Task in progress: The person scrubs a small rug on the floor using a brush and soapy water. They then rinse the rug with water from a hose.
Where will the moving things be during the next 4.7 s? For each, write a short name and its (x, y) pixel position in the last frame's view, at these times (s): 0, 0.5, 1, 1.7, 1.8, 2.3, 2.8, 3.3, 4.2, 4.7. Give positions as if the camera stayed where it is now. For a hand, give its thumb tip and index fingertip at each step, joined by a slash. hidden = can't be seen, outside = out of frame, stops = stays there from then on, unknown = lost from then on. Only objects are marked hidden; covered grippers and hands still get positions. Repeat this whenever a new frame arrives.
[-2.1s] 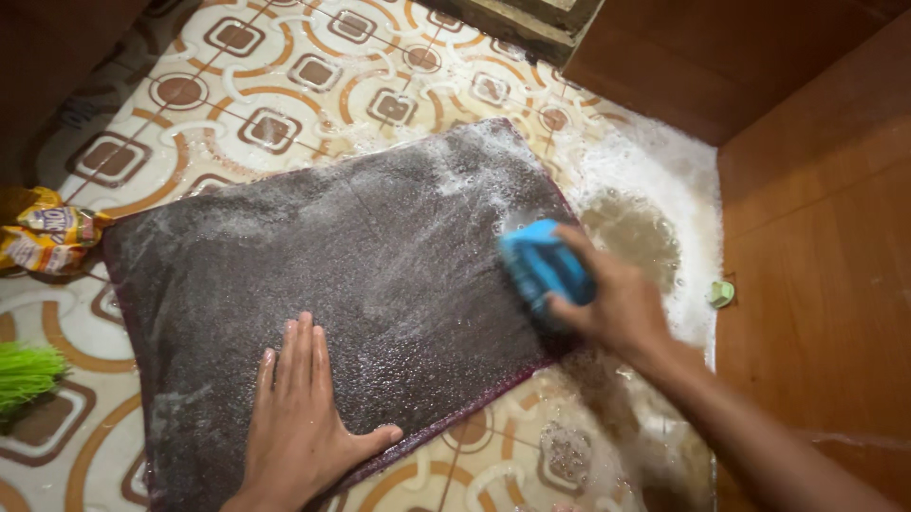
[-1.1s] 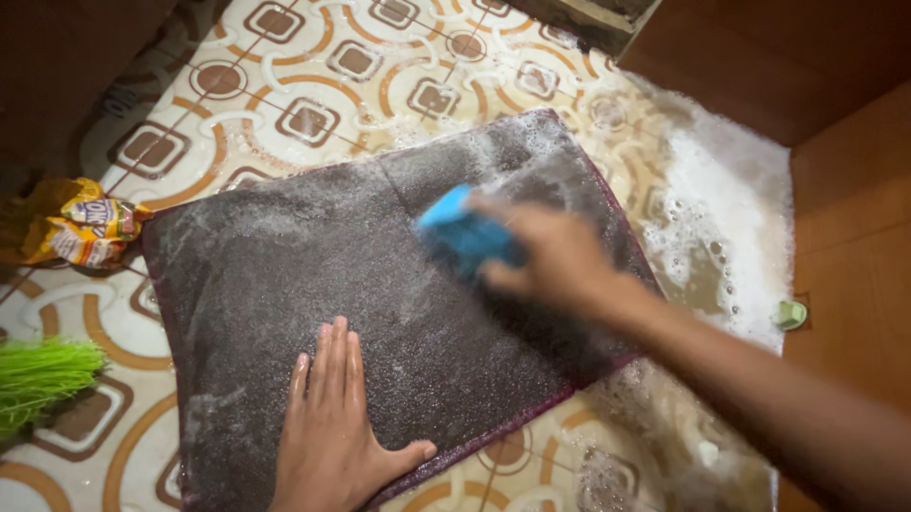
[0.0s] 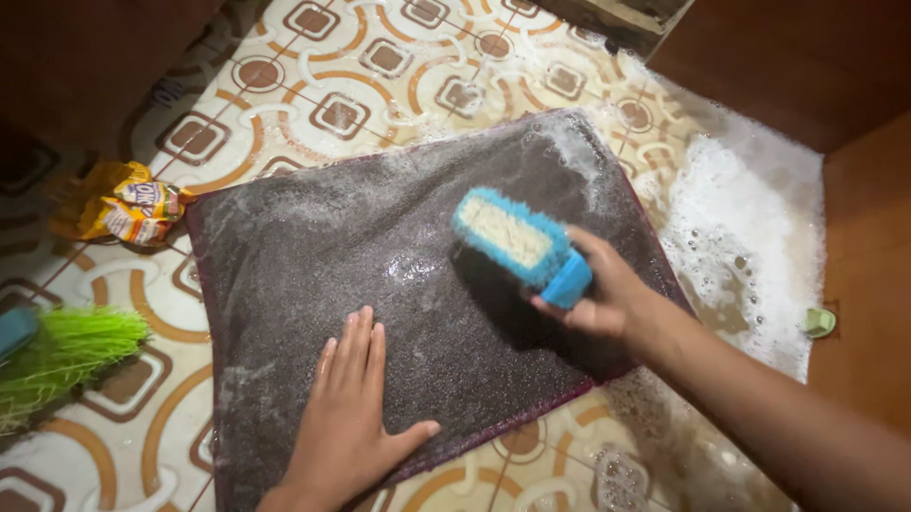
blue scrub brush: (520, 246) (479, 392) (348, 428) (14, 442) (2, 448) stops
maroon rug with grey backing: (427, 299) (427, 299) (427, 299) (434, 282) (439, 281) (452, 284) (445, 263) outside (441, 331) (456, 348)
left hand: (434, 424)/(376, 318) (363, 459)/(332, 381) (323, 477)/(307, 436) (70, 374)/(35, 344) (159, 289)/(145, 255) (280, 204)/(254, 165) (272, 167)/(253, 149) outside (247, 501)/(263, 474) (383, 470)/(377, 396)
right hand: (560, 225)/(523, 245) (517, 450)/(467, 367) (422, 443)/(397, 385) (616, 178)/(632, 166) (607, 160)/(626, 135) (557, 122)/(579, 77) (586, 75)/(592, 65) outside (695, 402)/(671, 389) (527, 401)/(512, 342)

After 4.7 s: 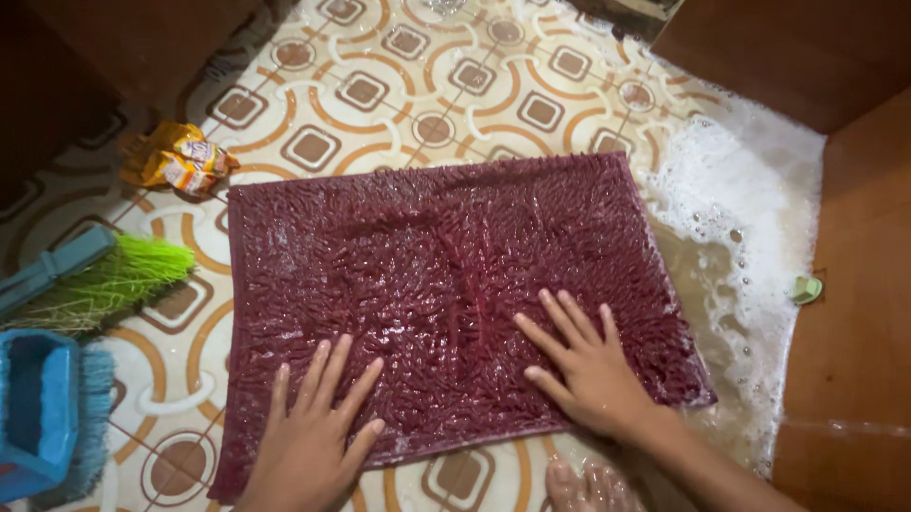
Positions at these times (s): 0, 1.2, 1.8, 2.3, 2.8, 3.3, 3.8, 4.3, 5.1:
blue scrub brush: (48, 415) (219, 364) (421, 375) (409, 407) (465, 248) (435, 237) (348, 411) (337, 197) (286, 209)
left hand: (382, 422)/(378, 352) (171, 404)/(148, 371) (427, 411)/(401, 344) (393, 462)/(303, 363) (394, 469)/(297, 372) (393, 480)/(272, 392) outside/(318, 474) outside/(307, 485) outside
right hand: (528, 367)/(515, 310) (516, 346)/(526, 275) (457, 399)/(420, 341) (430, 430)/(370, 405) (479, 280)/(437, 223) (437, 257)/(397, 227) (367, 449)/(280, 414) (308, 227)/(284, 193) (245, 224)/(213, 200)

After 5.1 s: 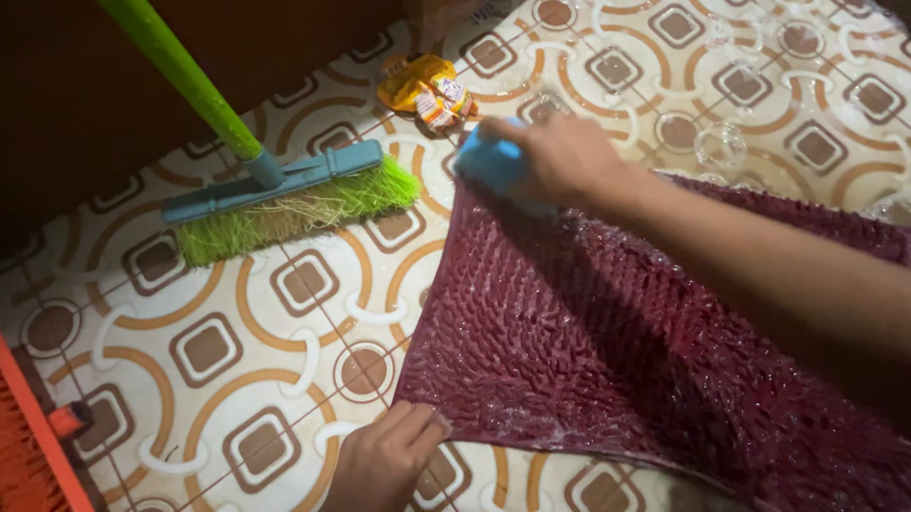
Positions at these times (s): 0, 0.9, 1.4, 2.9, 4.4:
blue scrub brush: (498, 165) (548, 297) (673, 230) (693, 403) (781, 401)
maroon rug with grey backing: (655, 334) (676, 323) (667, 328) (649, 322) (656, 314)
left hand: (427, 452)/(439, 432) (460, 458)/(473, 422) (511, 455)/(520, 445) (615, 463)/(628, 453) (655, 471)/(675, 458)
right hand: (500, 167)/(483, 137) (575, 336)/(538, 259) (692, 239)/(688, 238) (727, 458)/(696, 368) (782, 452)/(797, 365)

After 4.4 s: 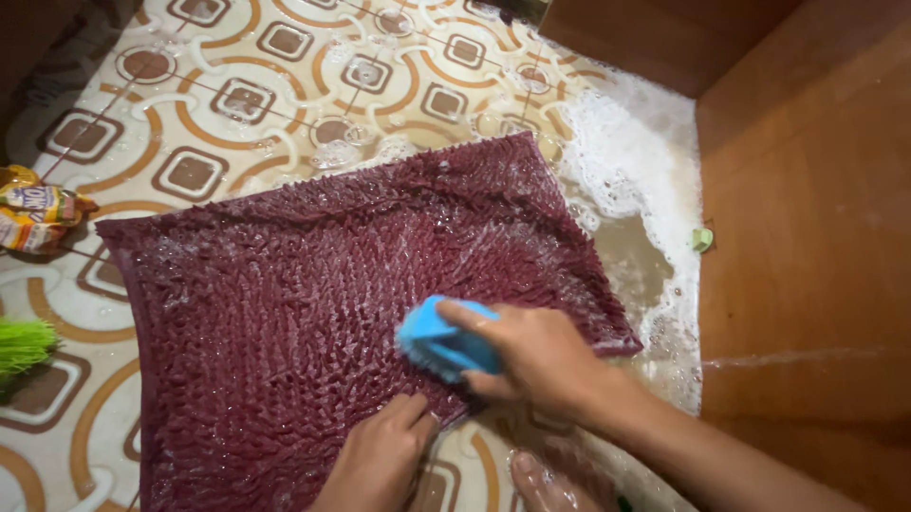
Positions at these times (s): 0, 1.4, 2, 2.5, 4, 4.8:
blue scrub brush: (450, 340) (394, 258) (299, 207) (427, 174) (532, 203) (521, 223)
left hand: (420, 455)/(427, 432) (161, 338)/(130, 368) (138, 356)/(116, 371) (135, 359)/(115, 374) (163, 438)/(135, 427) (189, 490)/(159, 476)
right hand: (474, 376)/(441, 306) (409, 284)/(376, 207) (329, 240)/(287, 184) (439, 197)/(419, 147) (526, 229)/(523, 169) (523, 252)/(510, 200)

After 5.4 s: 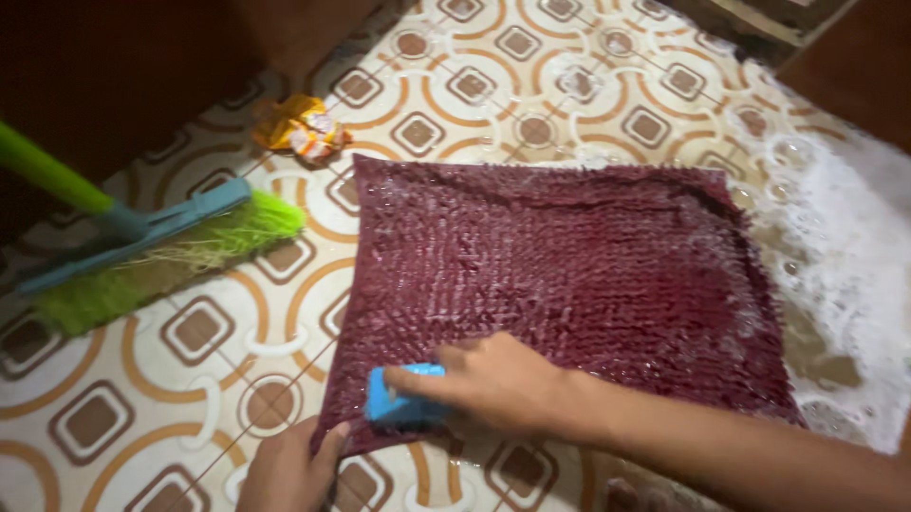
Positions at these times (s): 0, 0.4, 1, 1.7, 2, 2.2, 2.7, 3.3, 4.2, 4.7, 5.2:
blue scrub brush: (410, 395) (458, 190) (367, 288) (383, 322) (507, 146) (464, 221) (573, 231) (512, 330) (542, 349) (764, 350) (676, 323)
maroon rug with grey backing: (555, 299) (553, 304) (545, 296) (552, 297) (561, 297) (557, 299) (558, 299) (582, 280) stops
left hand: (343, 429)/(334, 430) (341, 440)/(327, 450) (347, 446)/(335, 448) (347, 446)/(340, 442) (352, 447)/(344, 447) (354, 445)/(341, 448) (352, 446)/(338, 448) (476, 372)/(471, 264) (510, 402)/(488, 275) (511, 398)/(489, 273) (512, 395)/(489, 271)
right hand: (452, 423)/(397, 366) (461, 214)/(435, 173) (386, 298)/(348, 267) (420, 342)/(380, 298) (505, 169)/(494, 114) (485, 250)/(460, 201) (585, 264)/(571, 206) (528, 359)/(520, 282) (557, 384)/(565, 309) (744, 366)/(791, 307) (683, 356)/(703, 292)

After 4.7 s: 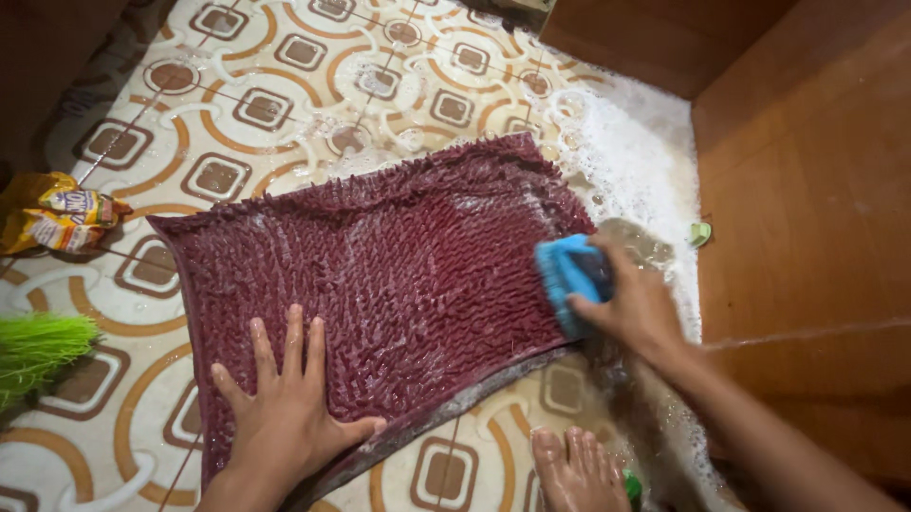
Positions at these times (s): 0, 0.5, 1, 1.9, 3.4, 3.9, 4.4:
blue scrub brush: (575, 284) (503, 289) (462, 286) (387, 205) (536, 177) (423, 356) (502, 228)
left hand: (381, 430)/(313, 313) (381, 426)/(313, 310) (384, 394)/(330, 273) (383, 351)/(330, 238) (380, 357)/(329, 244) (390, 419)/(331, 304) (387, 420)/(313, 308)
right hand: (566, 304)/(581, 240) (518, 317)/(514, 253) (481, 308)/(468, 236) (402, 212)/(404, 148) (537, 199)/(537, 141) (459, 371)/(415, 322) (515, 257)/(503, 194)

